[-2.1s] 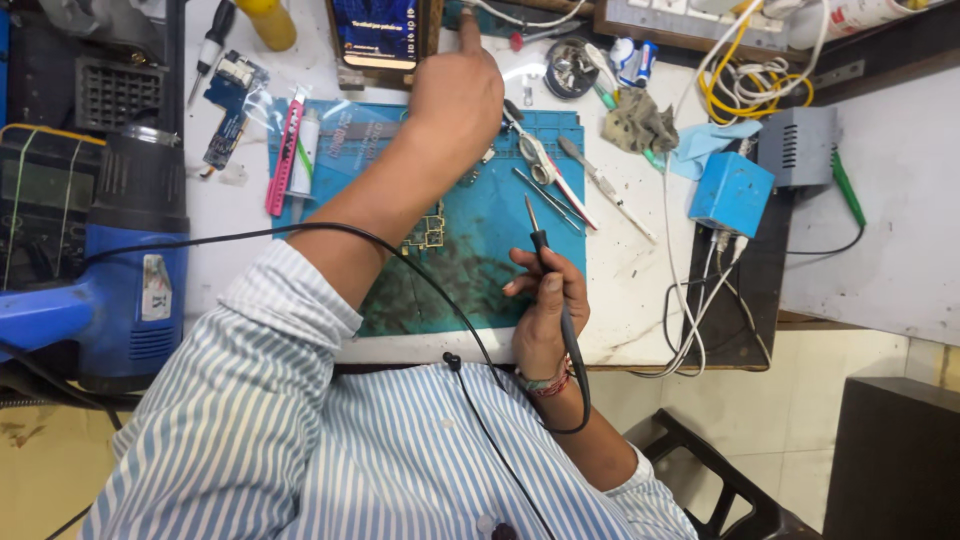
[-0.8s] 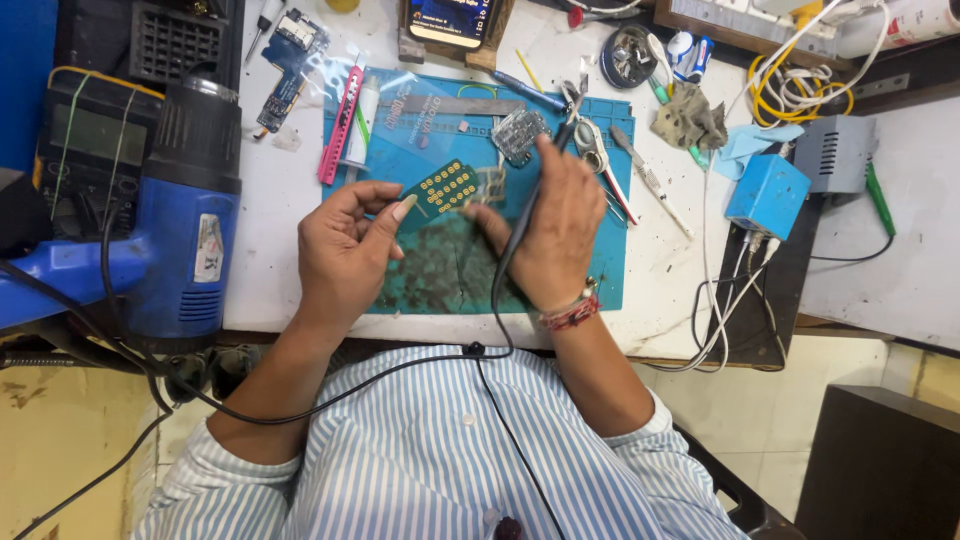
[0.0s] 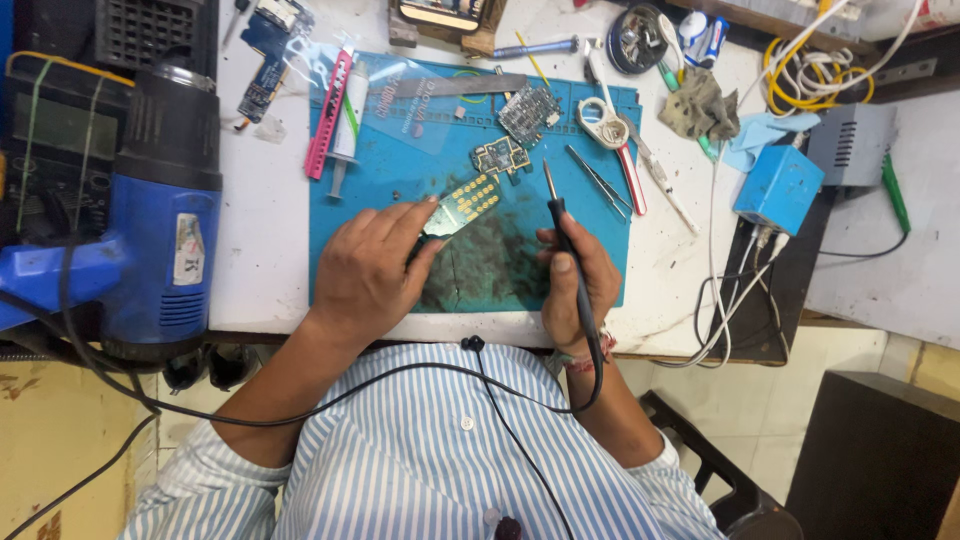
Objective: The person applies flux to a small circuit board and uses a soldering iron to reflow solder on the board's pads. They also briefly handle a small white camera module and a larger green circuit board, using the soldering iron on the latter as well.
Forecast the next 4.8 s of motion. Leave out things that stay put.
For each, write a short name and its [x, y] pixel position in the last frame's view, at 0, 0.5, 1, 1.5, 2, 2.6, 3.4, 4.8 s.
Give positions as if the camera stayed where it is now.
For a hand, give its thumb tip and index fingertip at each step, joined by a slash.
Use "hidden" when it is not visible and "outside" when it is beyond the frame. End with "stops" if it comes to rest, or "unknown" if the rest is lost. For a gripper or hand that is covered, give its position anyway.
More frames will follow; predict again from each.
black soldering iron: [567, 240] [554, 261] [557, 256] [560, 256] [566, 253] [571, 258] [573, 256] [536, 289]
green keypad circuit board: [459, 207] [484, 207] [484, 207] [484, 207] [484, 207] [484, 207] [484, 207] [496, 220]
flux syringe: [346, 127] [346, 127] [417, 212] [449, 233] [444, 233] [495, 218] hidden [380, 168]
left hand: [436, 248]/[431, 201] [420, 220]/[388, 168] [413, 228]/[402, 204] [450, 248]/[441, 230] [447, 244]/[439, 226] [517, 231]/[496, 226] [518, 231]/[507, 218] [475, 249]/[476, 202]
right hand: [563, 253]/[566, 215] [544, 262]/[554, 240] [548, 260]/[558, 237] [548, 260]/[558, 236] [554, 258]/[562, 230] [558, 260]/[566, 234] [560, 259]/[569, 234] [521, 283]/[528, 268]

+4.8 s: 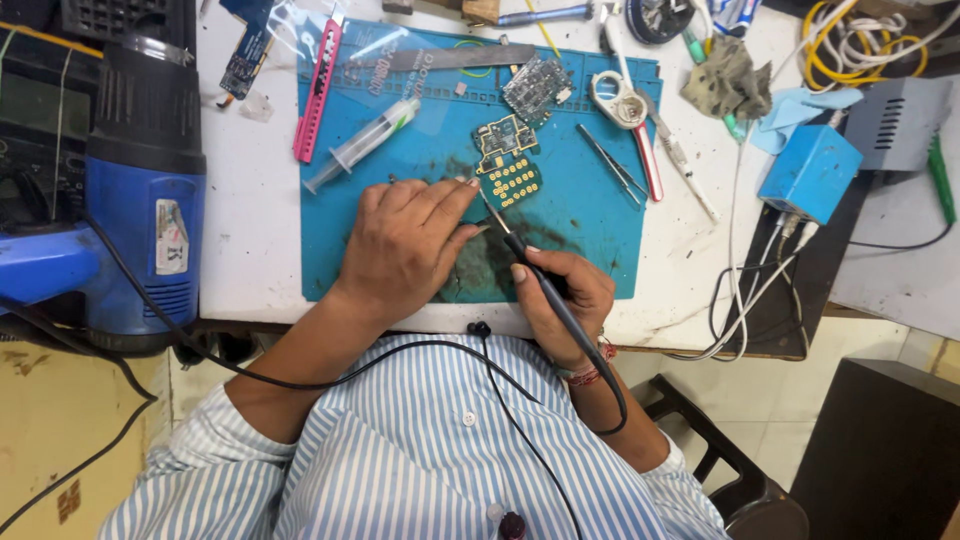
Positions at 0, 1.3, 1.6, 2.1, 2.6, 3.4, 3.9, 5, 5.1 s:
black soldering iron: [538, 276] [553, 280] [553, 279] [556, 273] [558, 267] [561, 271] [546, 293] stops
green keypad circuit board: [502, 191] [506, 217] [507, 217] [506, 216] [506, 215] [508, 212] [501, 198] stops
left hand: [473, 233]/[475, 182] [453, 234]/[466, 185] [452, 233]/[465, 187] [451, 234]/[463, 188] [451, 235]/[463, 189] [453, 237]/[464, 192] [469, 254]/[459, 193] [465, 249]/[457, 222] [466, 249]/[457, 220]
right hand: [523, 269]/[531, 253] [535, 272]/[541, 262] [537, 271]/[542, 260] [537, 267]/[544, 254] [538, 263]/[545, 248] [542, 264]/[546, 251] [529, 284]/[537, 267] [526, 281]/[538, 273] [527, 282]/[536, 275]

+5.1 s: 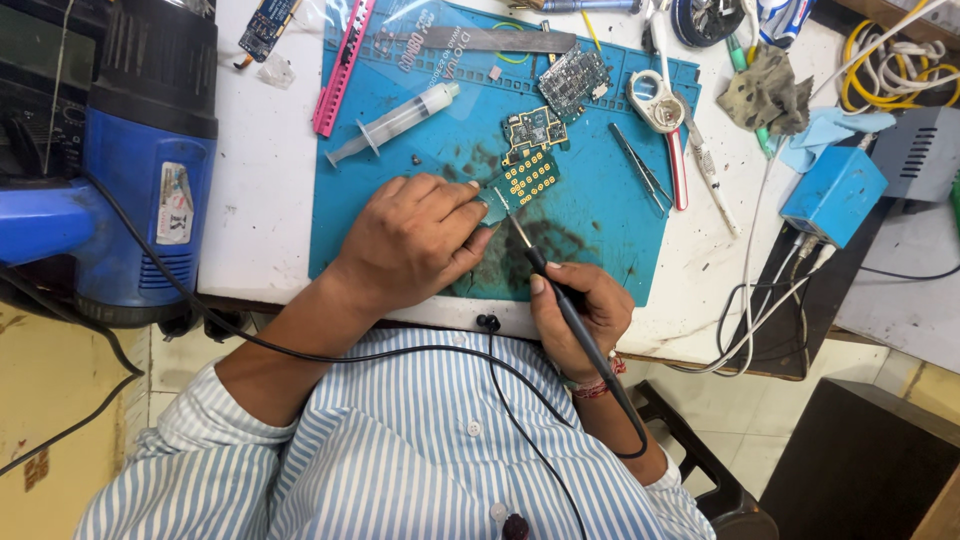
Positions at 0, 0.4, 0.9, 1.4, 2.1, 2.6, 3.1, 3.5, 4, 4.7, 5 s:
black soldering iron: [558, 293] [557, 291] [555, 293] [555, 287] [553, 286] [553, 282] [553, 280] [551, 278] stops
right hand: [541, 276]/[552, 269] [541, 275]/[553, 267] [538, 277]/[549, 267] [537, 273]/[547, 263] [535, 272]/[546, 262] [533, 272]/[546, 260] [529, 273]/[542, 259] [528, 272]/[540, 257] stops

